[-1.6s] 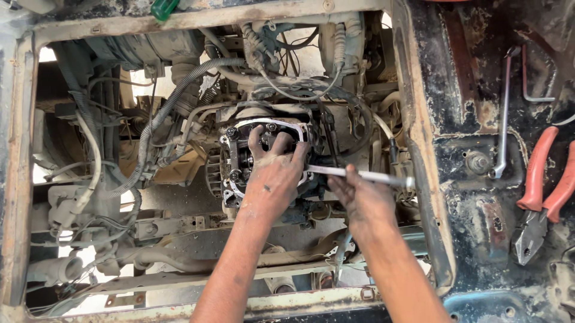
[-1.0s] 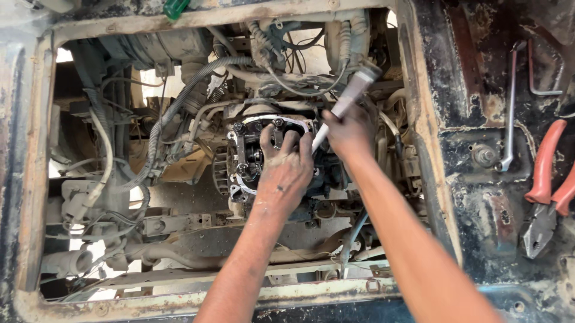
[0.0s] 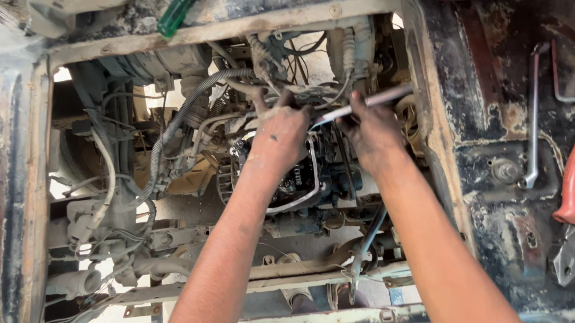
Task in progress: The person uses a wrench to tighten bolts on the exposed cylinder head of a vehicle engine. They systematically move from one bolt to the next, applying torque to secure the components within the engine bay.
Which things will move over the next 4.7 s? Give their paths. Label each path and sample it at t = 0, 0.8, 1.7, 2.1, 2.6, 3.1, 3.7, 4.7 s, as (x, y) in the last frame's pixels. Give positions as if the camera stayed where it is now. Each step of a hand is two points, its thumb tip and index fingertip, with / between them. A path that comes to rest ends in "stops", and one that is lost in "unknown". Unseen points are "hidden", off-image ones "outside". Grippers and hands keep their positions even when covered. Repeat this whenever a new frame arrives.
long silver ring wrench: (361, 105) (362, 164) (368, 153) (363, 132) (364, 110) (364, 124) (364, 156) (359, 120)
left hand: (292, 129)/(311, 116) (294, 145)/(305, 140) (306, 138)/(311, 134) (319, 136)/(318, 137) (303, 134)/(308, 128) (316, 133)/(318, 135) (309, 140)/(312, 137) (304, 144)/(309, 139)
right hand: (354, 98)/(351, 102) (349, 153)/(346, 158) (352, 145)/(351, 147) (367, 131)/(364, 130) (365, 104)/(357, 110) (367, 117)/(363, 120) (365, 155)/(382, 147) (367, 117)/(363, 116)

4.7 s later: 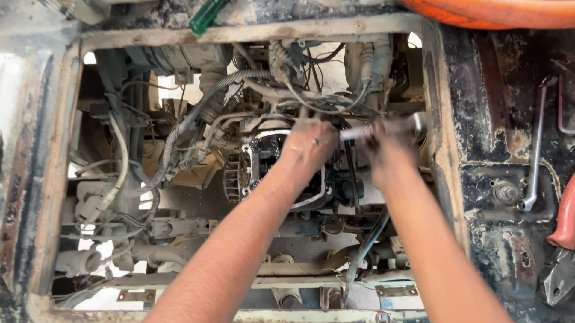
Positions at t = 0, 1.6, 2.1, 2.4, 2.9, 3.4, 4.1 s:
long silver ring wrench: (373, 130) (349, 200) (366, 199) (378, 197) (400, 195) (359, 185) (344, 200)
left hand: (318, 147)/(323, 143) (316, 140)/(320, 138) (303, 149)/(325, 132) (319, 140)/(315, 140) (310, 144)/(319, 137) (314, 152)/(324, 136) (314, 148)/(320, 142)
right hand: (380, 128)/(377, 126) (378, 216)/(367, 214) unknown

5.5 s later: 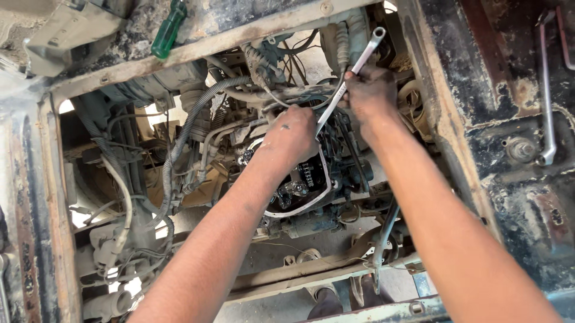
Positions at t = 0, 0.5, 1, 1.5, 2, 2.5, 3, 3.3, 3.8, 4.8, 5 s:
long silver ring wrench: (347, 83) (358, 184) (353, 103) (371, 153) (351, 93) (359, 98) (363, 112) (367, 131) (363, 132) (367, 137) (368, 131)
left hand: (307, 136)/(307, 127) (305, 137)/(306, 136) (305, 126)/(308, 124) (314, 136)/(316, 133) (314, 149)/(304, 127) (307, 131)/(309, 131) (305, 142)/(306, 141) (303, 152)/(313, 132) (316, 146)/(315, 133) (320, 143)/(310, 138) (319, 139)/(315, 139)
right hand: (351, 77)/(346, 79) (368, 180)/(367, 179) (362, 101)/(358, 103) (383, 151)/(380, 153) (357, 89)/(353, 88) (367, 90)/(365, 89) (369, 104)/(376, 97) (380, 124)/(397, 121) (377, 126)/(380, 127) (380, 129)/(373, 130) (377, 125)/(369, 127)

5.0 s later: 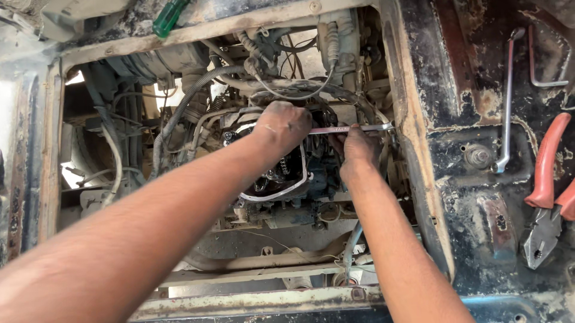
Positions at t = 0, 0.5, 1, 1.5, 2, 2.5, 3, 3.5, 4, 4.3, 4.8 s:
left hand: (294, 128)/(292, 129) (284, 146)/(289, 129) (298, 125)/(291, 117) (284, 131)/(289, 122) (282, 143)/(281, 133) (293, 131)/(288, 131) (297, 122)/(295, 125) (294, 133)/(297, 130) (296, 127)/(297, 130) (290, 125)/(295, 125) (290, 146)/(297, 129)

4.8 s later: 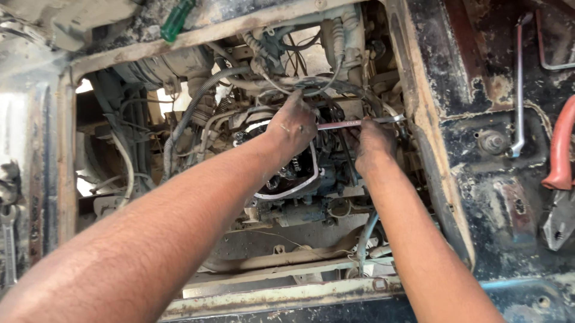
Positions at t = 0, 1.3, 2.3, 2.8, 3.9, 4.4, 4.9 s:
long silver ring wrench: (357, 123) (356, 124) (348, 155) (341, 167) (344, 144) (344, 168) (334, 171)
left hand: (297, 141)/(304, 124) (299, 132)/(305, 114) (294, 132)/(295, 120) (291, 137)/(295, 129) (295, 116)/(297, 118) (300, 121)/(299, 125) (295, 116)/(297, 120)
right hand: (365, 119)/(362, 118) (363, 119)/(357, 118) (361, 158)/(351, 155) (356, 169)/(349, 165) (344, 141)/(346, 139) (346, 166)/(343, 163) (338, 169)/(336, 166)

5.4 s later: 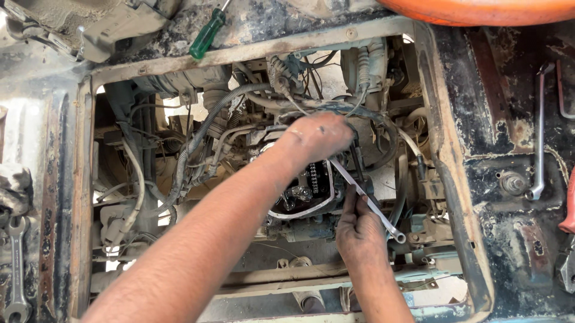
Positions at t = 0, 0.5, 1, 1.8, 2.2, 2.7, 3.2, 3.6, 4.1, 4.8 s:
long silver ring wrench: (363, 195) (337, 201) (385, 128) (352, 200) (364, 113) (377, 141) (375, 149) (372, 150) (372, 165) (373, 181)
left hand: (335, 141)/(334, 143) (327, 147)/(329, 136) (345, 138)/(347, 135) (336, 143)/(336, 144) (330, 136)/(334, 136) (330, 147)/(329, 144) (326, 167)/(325, 158) (323, 145)/(322, 144) (323, 134)/(322, 125) (318, 145)/(322, 143)
right hand: (366, 195)/(364, 191) (345, 204)/(336, 198) (372, 130)/(370, 126) (362, 196)/(355, 193) (359, 114)/(358, 112) (376, 137)/(379, 138) (375, 145)/(376, 146) (372, 147)/(371, 146) (379, 163)/(374, 161) (379, 180)/(371, 176)

